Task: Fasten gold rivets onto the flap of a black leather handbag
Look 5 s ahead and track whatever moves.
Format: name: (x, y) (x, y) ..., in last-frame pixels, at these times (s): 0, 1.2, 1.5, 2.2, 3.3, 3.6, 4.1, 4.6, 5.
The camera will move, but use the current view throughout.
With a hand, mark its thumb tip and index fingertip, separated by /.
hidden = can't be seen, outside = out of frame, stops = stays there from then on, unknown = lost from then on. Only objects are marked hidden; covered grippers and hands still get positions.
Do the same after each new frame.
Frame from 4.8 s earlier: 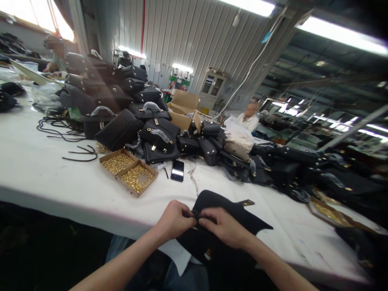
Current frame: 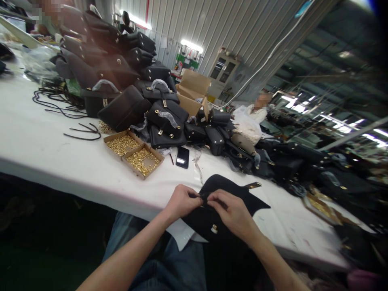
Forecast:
black leather handbag with flap: (223, 215) (221, 213) (221, 215) (222, 215) (223, 220) (223, 220) (230, 223) (230, 222) (232, 217)
left hand: (202, 201)/(203, 203) (199, 202)/(201, 206) (199, 203)/(201, 206) (198, 205)/(200, 208) (200, 214)/(200, 215) (200, 215)/(203, 211) (205, 216)/(203, 206) (207, 216)/(205, 205) (203, 208)/(202, 200)
right hand: (212, 200)/(210, 203) (207, 202)/(204, 205) (206, 203)/(204, 205) (203, 204)/(205, 199) (202, 208)/(202, 204) (203, 209)/(203, 204) (209, 209)/(205, 202) (221, 218)/(211, 199) (238, 229)/(237, 231)

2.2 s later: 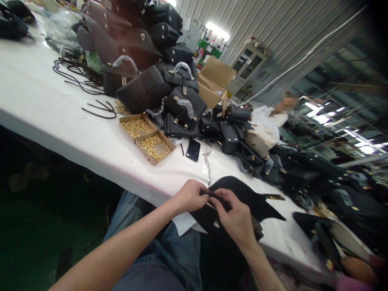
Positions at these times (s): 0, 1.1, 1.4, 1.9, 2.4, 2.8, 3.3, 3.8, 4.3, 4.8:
black leather handbag with flap: (233, 212) (236, 217) (236, 216) (242, 220) (242, 219) (243, 215) (247, 207) (246, 209) (227, 212) (223, 210)
left hand: (209, 197)/(211, 201) (212, 207)/(211, 208) (213, 208)/(214, 204) (217, 209)/(215, 199) (218, 210)/(216, 199) (214, 202)/(213, 193) (219, 192)/(209, 177) (211, 223)/(211, 196) (198, 198)/(196, 180) (191, 196)/(190, 178)
right hand: (214, 198)/(216, 193) (213, 201)/(214, 197) (214, 202)/(214, 198) (221, 204)/(217, 196) (232, 214)/(225, 194) (249, 227)/(247, 229) (255, 208)/(253, 199) (248, 212)/(236, 208) (215, 183)/(215, 182) (208, 179)/(208, 183)

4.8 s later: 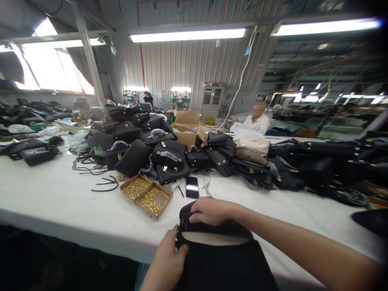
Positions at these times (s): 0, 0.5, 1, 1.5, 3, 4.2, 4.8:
black leather handbag with flap: (219, 249) (232, 251) (240, 246) (240, 244) (231, 245) (239, 251) (240, 248)
left hand: (185, 244)/(183, 223) (200, 231)/(198, 219) (207, 222)/(206, 218) (208, 220)/(207, 216) (205, 223)/(198, 209) (209, 219)/(201, 209) (210, 216)/(208, 220)
right hand: (193, 219)/(198, 222) (206, 214)/(213, 224) (222, 213)/(224, 222) (220, 212)/(225, 224) (204, 213)/(201, 218) (211, 218)/(206, 218) (213, 217)/(212, 222)

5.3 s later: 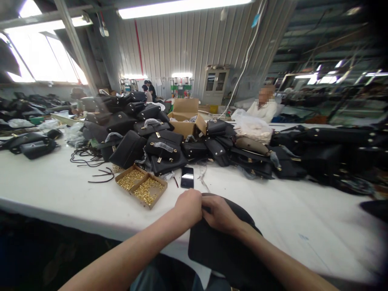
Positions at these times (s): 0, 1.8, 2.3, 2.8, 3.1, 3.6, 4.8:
black leather handbag with flap: (223, 238) hidden hidden (212, 203) (228, 241) (232, 250) (233, 250)
small gold rivet: hidden hidden hidden (163, 170) (205, 185) hidden hidden
right hand: (203, 209)/(199, 213) (154, 196)/(154, 188) unknown

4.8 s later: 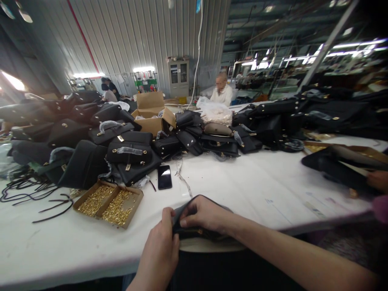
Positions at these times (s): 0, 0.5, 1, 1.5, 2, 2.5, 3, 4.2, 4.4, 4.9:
black leather handbag with flap: (212, 251) (212, 253) (212, 255) (212, 256) (210, 260) (206, 259) (205, 257) (201, 260) (201, 255) (197, 257)
left hand: (170, 238)/(175, 218) (169, 246)/(175, 222) (169, 247)/(175, 225) (169, 248)/(175, 228) (169, 255)/(175, 229) (170, 253)/(174, 229) (169, 250)/(172, 228) (169, 253)/(167, 229) (168, 254)/(169, 238) (163, 252)/(174, 252)
right hand: (183, 226)/(181, 225) (184, 235)/(179, 234) (181, 237)/(176, 230) (181, 242)/(175, 232) (182, 247)/(176, 236) (182, 243)/(175, 233) (181, 241)/(175, 232) (175, 245)/(179, 244) (177, 243)/(179, 244) (171, 244)/(171, 242)

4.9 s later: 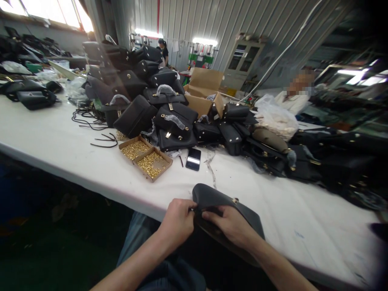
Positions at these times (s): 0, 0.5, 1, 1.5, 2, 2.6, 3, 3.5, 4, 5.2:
black leather handbag with flap: (226, 235) (229, 238) (227, 249) (235, 256) (239, 264) (241, 265) (240, 265) (239, 261) (242, 259) (239, 251)
left hand: (192, 215)/(202, 219) (192, 212)/(201, 212) (198, 211)/(205, 212) (203, 220)/(208, 222) (208, 225)/(213, 219) (212, 225)/(219, 223) (208, 225)/(211, 233) (207, 223)/(212, 228) (208, 220)/(212, 221) (207, 215)/(214, 215)
right hand: (203, 213)/(199, 211) (209, 217)/(202, 214) (210, 211)/(205, 211) (216, 217)/(211, 218) (219, 220)/(215, 222) (223, 218)/(218, 218) (220, 216)/(216, 218) (217, 217)/(214, 216) (225, 221)/(212, 213) (218, 212)/(211, 206)

